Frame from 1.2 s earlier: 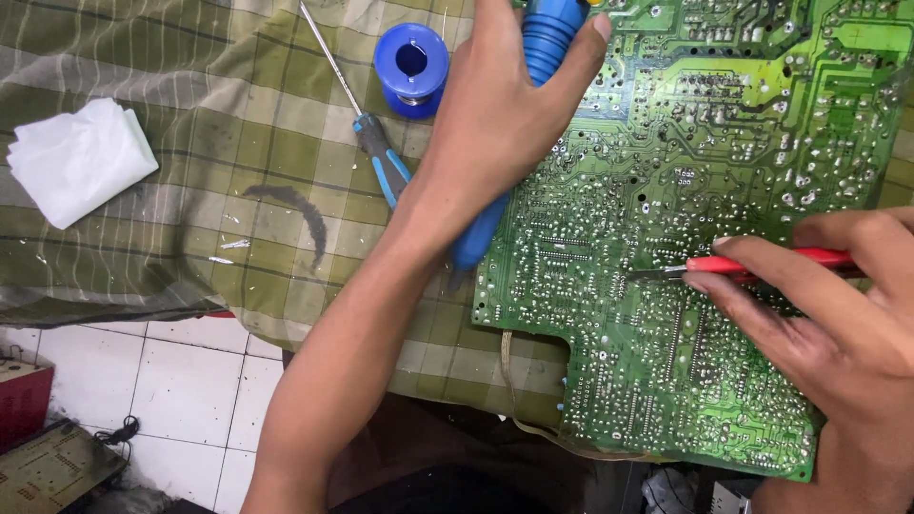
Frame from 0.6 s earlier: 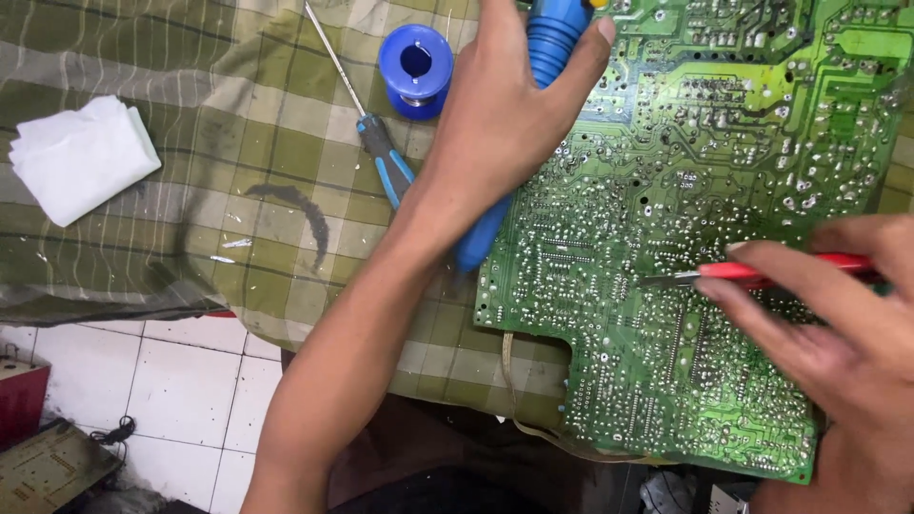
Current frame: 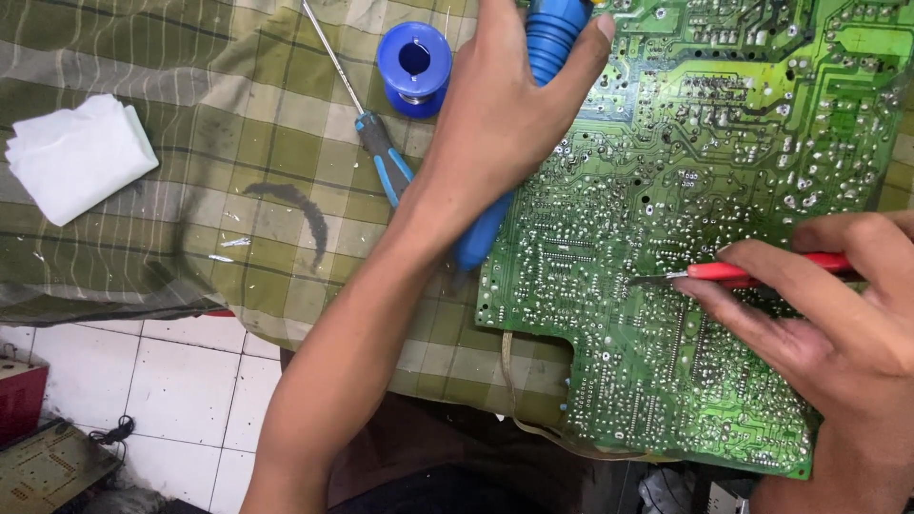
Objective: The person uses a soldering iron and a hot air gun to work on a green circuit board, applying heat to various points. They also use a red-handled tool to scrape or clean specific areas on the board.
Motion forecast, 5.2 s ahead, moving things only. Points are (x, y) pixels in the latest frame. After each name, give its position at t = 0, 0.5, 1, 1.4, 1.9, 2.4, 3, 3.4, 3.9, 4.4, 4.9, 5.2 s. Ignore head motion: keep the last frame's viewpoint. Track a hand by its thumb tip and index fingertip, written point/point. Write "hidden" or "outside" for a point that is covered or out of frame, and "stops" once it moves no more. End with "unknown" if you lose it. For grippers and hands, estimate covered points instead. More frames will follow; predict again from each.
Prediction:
left hand: (606, 26)/(564, 16) (604, 28)/(560, 13) (606, 31)/(564, 22) (604, 33)/(565, 1) (609, 32)/outside (606, 31)/(567, 8) (605, 35)/outside (605, 36)/outside (604, 35)/outside (606, 34)/(578, 1) (605, 36)/outside (607, 33)/outside
right hand: (693, 281)/(738, 249) (681, 267)/(735, 245) (680, 343)/(739, 249) (685, 289)/(733, 248) (700, 277)/(748, 240) (698, 293)/(739, 247) (693, 367)/(733, 254) (681, 440)/(728, 257) (695, 342)/(716, 253) (698, 281)/(742, 245) (682, 311)/(731, 254) (684, 278)/(728, 254)

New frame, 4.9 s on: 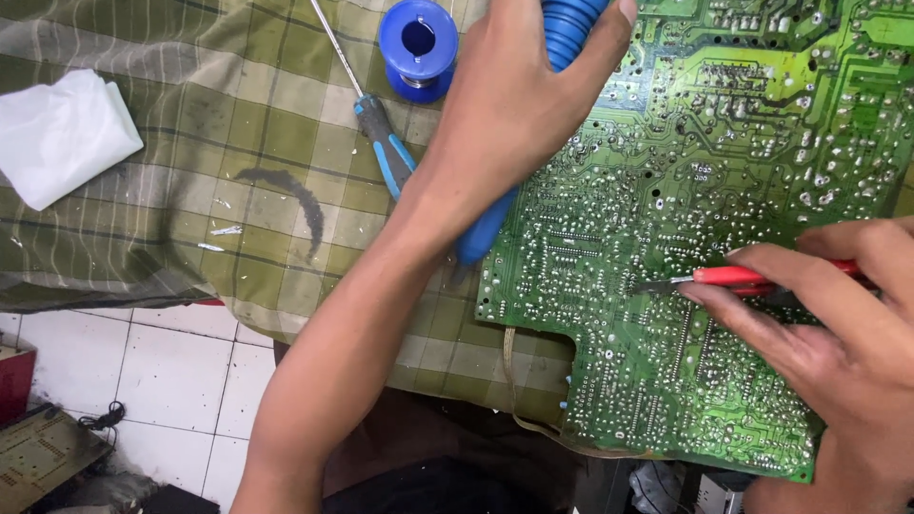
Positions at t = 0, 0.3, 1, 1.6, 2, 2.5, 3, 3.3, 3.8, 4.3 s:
red utility knife: (748, 277) (761, 277) (767, 265) (764, 268) (768, 267) outside outside outside stops
blue desoldering pump: (564, 40) (571, 36) (585, 38) (595, 33) (583, 27) (606, 43) hidden (223, 170) (207, 308) (207, 308)
blue solder wire spool: (418, 49) (418, 49) (418, 49) (418, 49) (418, 49) (418, 49) (418, 49) (418, 49) (421, 45) (567, 447)
left hand: (624, 13)/outside (627, 9)/outside (634, 9)/outside (635, 6)/outside (633, 6)/outside (647, 3)/outside (573, 75)/outside (285, 121)/(218, 104) (436, 120)/(397, 30) outside
right hand: (690, 310)/(744, 251) (693, 275)/(741, 251) (703, 331)/(750, 233) (688, 282)/(765, 245) (695, 280)/(769, 239) outside outside outside outside outside

